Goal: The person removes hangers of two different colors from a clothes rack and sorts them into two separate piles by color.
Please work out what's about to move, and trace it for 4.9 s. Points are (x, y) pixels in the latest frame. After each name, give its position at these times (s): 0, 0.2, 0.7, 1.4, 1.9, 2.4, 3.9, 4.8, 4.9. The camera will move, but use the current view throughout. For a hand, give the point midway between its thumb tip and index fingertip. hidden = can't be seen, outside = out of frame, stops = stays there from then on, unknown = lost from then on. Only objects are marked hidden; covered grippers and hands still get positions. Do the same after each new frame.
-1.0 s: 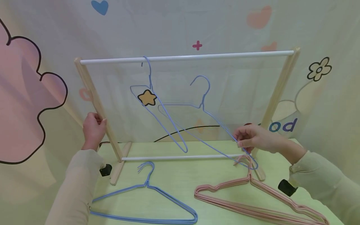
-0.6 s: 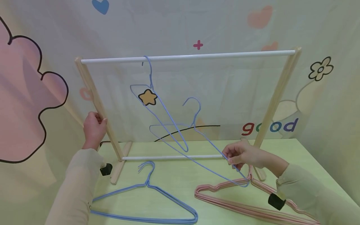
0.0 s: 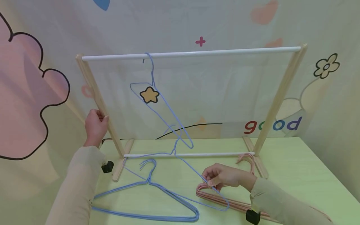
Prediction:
blue wire hanger: (175, 173) (167, 182) (148, 195) (147, 198) stops
blue wire hanger: (159, 106) (159, 106) (159, 106) (159, 106) (159, 106) (159, 106) (157, 89) (176, 142) (177, 147)
right hand: (207, 179) (201, 185) (184, 193) (181, 190) (183, 189) (189, 167) (192, 116) (217, 155) (218, 160)

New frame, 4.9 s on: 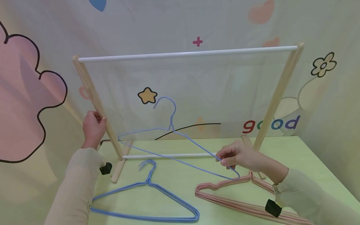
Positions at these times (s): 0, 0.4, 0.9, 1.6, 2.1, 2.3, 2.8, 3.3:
blue wire hanger: (175, 148) (167, 168) (154, 188) (146, 198) stops
left hand: (110, 116) (109, 116) (109, 116) (110, 116) (110, 116) (110, 116) (110, 116) (113, 123)
right hand: (216, 160) (212, 174) (198, 188) (185, 198) (185, 195) (185, 195) (185, 196) (194, 181)

